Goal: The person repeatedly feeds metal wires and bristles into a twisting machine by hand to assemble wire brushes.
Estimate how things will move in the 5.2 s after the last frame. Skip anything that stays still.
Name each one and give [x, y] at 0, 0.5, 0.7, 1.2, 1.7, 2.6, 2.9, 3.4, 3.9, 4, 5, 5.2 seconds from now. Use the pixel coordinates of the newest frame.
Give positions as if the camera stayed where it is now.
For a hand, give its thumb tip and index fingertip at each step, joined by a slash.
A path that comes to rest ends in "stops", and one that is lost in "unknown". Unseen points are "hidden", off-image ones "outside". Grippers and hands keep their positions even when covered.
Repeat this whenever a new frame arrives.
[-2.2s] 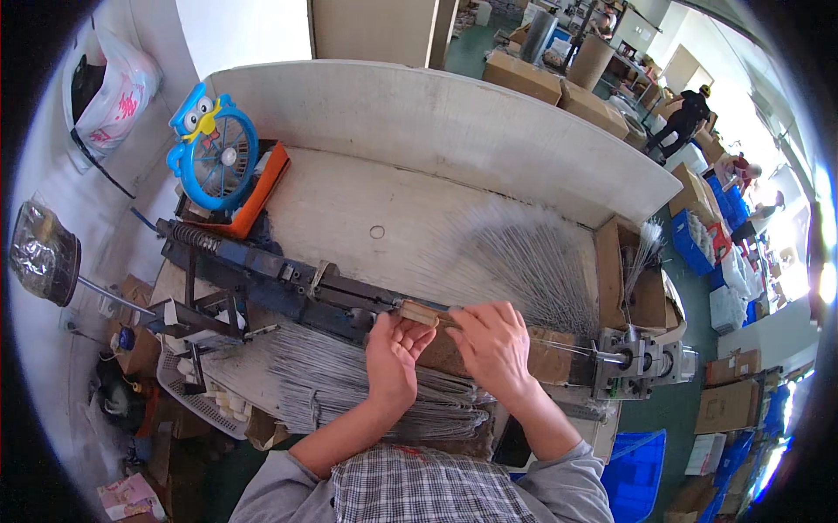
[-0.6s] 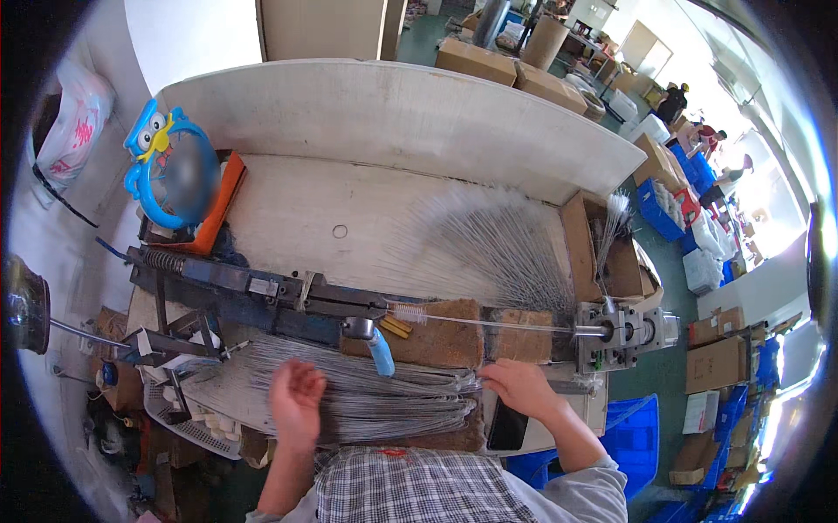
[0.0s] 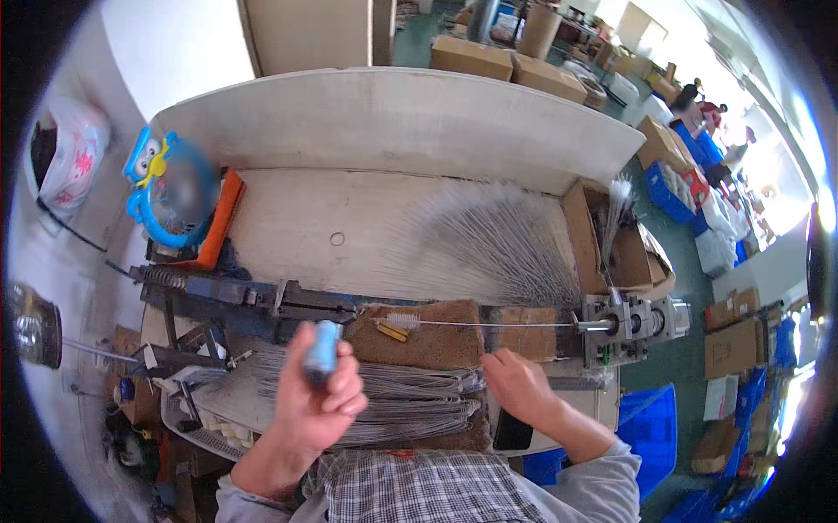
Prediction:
small brass bristle guide: [392, 332] [392, 332] [392, 332] [392, 332] [395, 337] [401, 345] [394, 352] [439, 317] [429, 318] [388, 292] [379, 311] [379, 313]
blue-handled clamp lever: [323, 350] [349, 352] [349, 352] [349, 352] [363, 352] [347, 351] stops
metal brush wire: [478, 324] [512, 270] hidden hidden hidden hidden hidden hidden hidden hidden hidden hidden
metal brush wire: hidden [474, 320] [508, 311] [480, 322] [471, 323] stops
white bristle tuft: hidden hidden hidden hidden hidden hidden [232, 361] [396, 320] [373, 311] stops
left hand: [321, 331]/[345, 356] [444, 335]/[441, 333] [436, 309]/[435, 306] [376, 349]/[394, 357] [377, 347]/[357, 357] [255, 354]/[263, 356] [234, 362]/[243, 364] [398, 328]/[406, 328] [381, 318]/[388, 316] [375, 316]/[383, 319] stops
right hand: [498, 372]/[493, 362] [578, 294]/[573, 286] [561, 314]/[560, 304] [418, 327]/[418, 316] [369, 314]/[370, 304] [405, 350]/[408, 340] [410, 355]/[400, 340] [453, 321]/[449, 305] [448, 319]/[441, 304] [411, 304]/[408, 290] [396, 328]/[392, 308] [402, 329]/[397, 311]

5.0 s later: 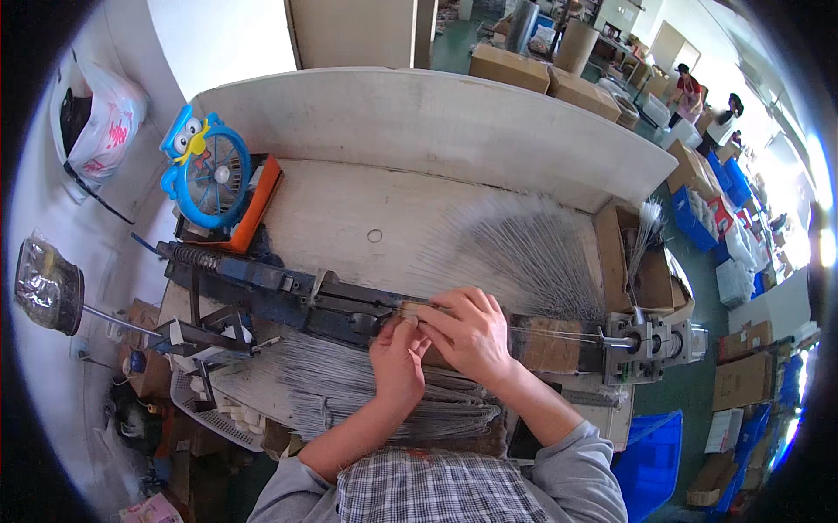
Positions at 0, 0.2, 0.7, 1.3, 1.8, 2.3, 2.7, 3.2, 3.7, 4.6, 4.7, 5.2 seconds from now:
small brass bristle guide: [416, 310] [414, 312] [416, 311] [415, 308] [421, 312] [423, 311] [422, 316] [384, 282] stops
blue-handled clamp lever: [385, 344] [385, 344] [385, 344] [385, 344] [385, 344] [385, 344] [385, 344] [385, 344] [385, 344] [392, 353] [337, 341] [372, 350]
metal brush wire: hidden hidden hidden hidden hidden hidden hidden hidden hidden hidden [453, 368] [486, 372]
white bristle tuft: [407, 314] [412, 312] [407, 312] [411, 312] [419, 315] [415, 313] [420, 317] [436, 318] [436, 318] [436, 318] [436, 318] hidden
left hand: [410, 319]/[413, 315] [411, 320]/[413, 315] [397, 321]/[411, 314] [407, 319]/[416, 312] [400, 319]/[417, 312] [408, 318]/[419, 314] [373, 319]/[414, 313] [341, 354]/[343, 341] [178, 382]/[193, 389] [383, 320]/[410, 340] [336, 323]/[373, 350] [463, 313]/[467, 301]
right hand: [431, 328]/[430, 308] [437, 330]/[434, 312] [430, 334]/[424, 314] [427, 340]/[426, 309] [425, 347]/[420, 322] [435, 338]/[435, 305] [462, 338]/[462, 325] [463, 392]/[461, 382] [460, 386]/[464, 382] [509, 379]/[503, 370] [521, 376]/[513, 365] [542, 367]/[540, 359]

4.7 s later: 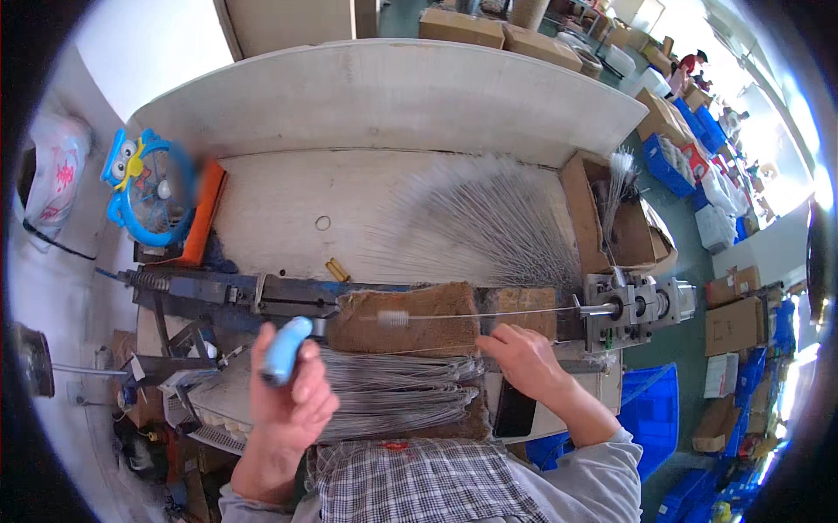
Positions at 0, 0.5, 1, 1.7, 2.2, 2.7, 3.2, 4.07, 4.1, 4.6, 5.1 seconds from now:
small brass bristle guide: [338, 271] [338, 271] [338, 271] [338, 271] [338, 271] [343, 274] [349, 242] [459, 322] [456, 326] [367, 300] [366, 301]
blue-handled clamp lever: [285, 349] [329, 349] [329, 349] [265, 341] [351, 345] stops
metal brush wire: [426, 349] [455, 349] [503, 287] [443, 319] [431, 306] [444, 315] [458, 325] stops
white bristle tuft: hidden hidden hidden hidden hidden hidden [225, 361] [410, 302] [406, 302] [357, 309] [352, 306]
left hand: [280, 331]/[319, 357] [423, 293]/[427, 279] [413, 388]/[422, 374] [286, 331]/[312, 355] [363, 340]/[362, 346] [371, 357]/[357, 356] [232, 364]/[244, 363] [409, 314]/[416, 311] [406, 313]/[412, 310] [367, 310]/[379, 315] [349, 311]/[369, 305]
right hand: [495, 353]/[484, 344] [516, 342]/[512, 334] [565, 310]/[564, 301] [354, 312]/[359, 301] [352, 287]/[354, 282] [348, 270]/[342, 269] [364, 244]/[361, 240] [473, 323]/[466, 307] [473, 324]/[465, 309] [385, 301]/[382, 288] [373, 320]/[373, 292]

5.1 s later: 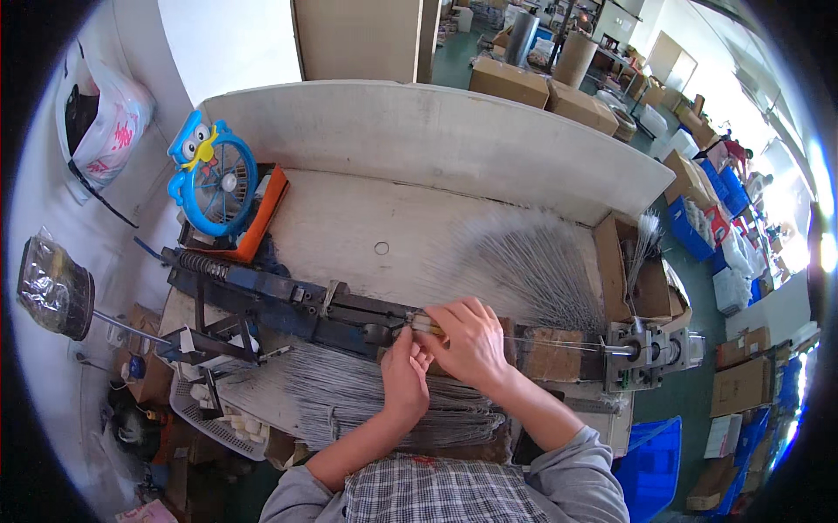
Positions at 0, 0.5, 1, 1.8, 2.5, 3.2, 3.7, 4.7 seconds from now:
small brass bristle guide: [424, 323] [426, 323] [434, 326] [431, 326] [428, 329] [431, 344] stops
blue-handled clamp lever: [404, 362] [404, 362] [404, 362] [404, 362] [404, 362] [404, 362] [404, 362] [381, 358]
white bristle tuft: [419, 323] [428, 325] [430, 328] [431, 327] [428, 330] [447, 328] stops
left hand: [406, 330]/[425, 328] [423, 332]/[427, 328] [417, 335]/[433, 331] [417, 335]/[427, 331] [383, 334]/[421, 325] [311, 369]/[316, 360] [195, 392]/[207, 394] [364, 336]/[398, 366]
right hand: [429, 340]/[434, 315] [449, 343]/[444, 327] [441, 354]/[434, 336] [439, 357]/[431, 335] [467, 349]/[467, 331] [484, 400]/[485, 394] [510, 384]/[512, 381] [555, 381]/[550, 370]

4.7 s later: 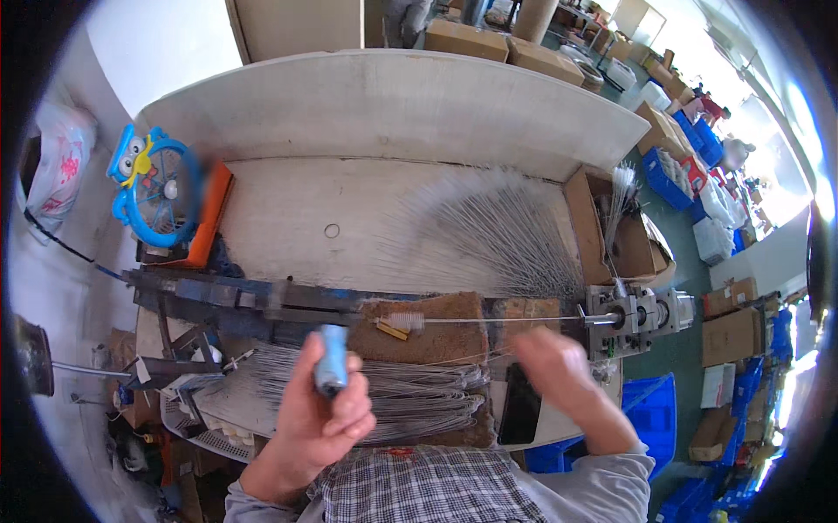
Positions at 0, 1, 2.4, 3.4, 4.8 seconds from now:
small brass bristle guide: [392, 329] hidden hidden [398, 354] [390, 298]
blue-handled clamp lever: [331, 358] [347, 360] [369, 350] [350, 348] [350, 348]
metal brush wire: [452, 361] [503, 324] [488, 317] stops
white bristle tuft: hidden hidden hidden [246, 360] [379, 307]
left hand: [310, 337]/[348, 368] [446, 320]/[446, 301] [372, 339]/[371, 339] [237, 365]/[249, 365] [382, 316]/[391, 315]
right hand: [534, 356]/[527, 345] [566, 319]/[566, 311] [382, 323]/[381, 311] [418, 353]/[406, 339] [411, 299]/[408, 284]

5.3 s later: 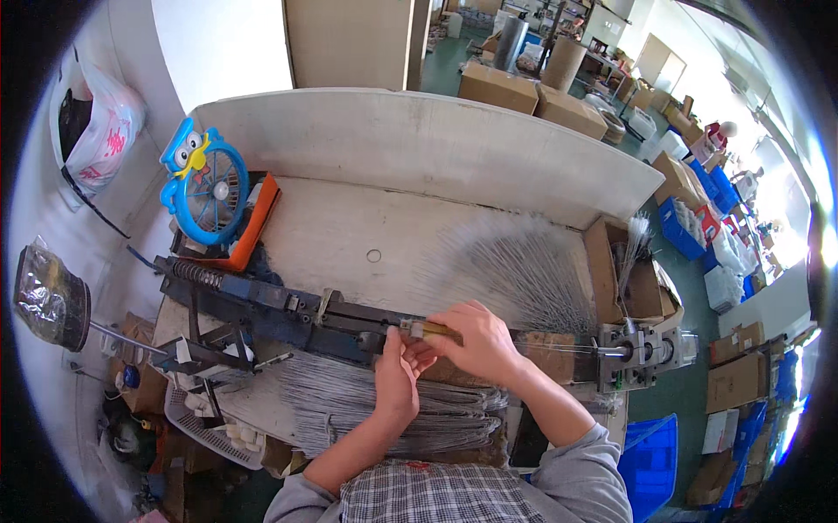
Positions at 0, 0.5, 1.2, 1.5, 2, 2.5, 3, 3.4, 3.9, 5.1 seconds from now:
blue-handled clamp lever: [397, 360] [397, 360] [397, 360] [397, 360] [397, 360] [397, 360] [397, 360] [397, 360] [397, 360] [331, 352]
white bristle tuft: [415, 329] [428, 326] [428, 334] [421, 331] [428, 331] [423, 329] [426, 337] [444, 327] [444, 327] [463, 364]
left hand: [397, 329]/[426, 334] [414, 337]/[417, 334] [409, 338]/[423, 333] [414, 335]/[424, 330] [399, 336]/[421, 331] [421, 337]/[424, 329] [380, 337]/[414, 329] [403, 352]/[412, 339] [185, 395]/[200, 400] [330, 346]/[366, 368]
right hand: [433, 340]/[433, 322] [438, 345]/[433, 325] [430, 359]/[424, 339] [436, 350]/[433, 325] [429, 363]/[425, 339] [438, 350]/[438, 322] [463, 351]/[462, 337] [485, 379]/[488, 368] [491, 395]/[487, 388] [595, 358]/[587, 347]

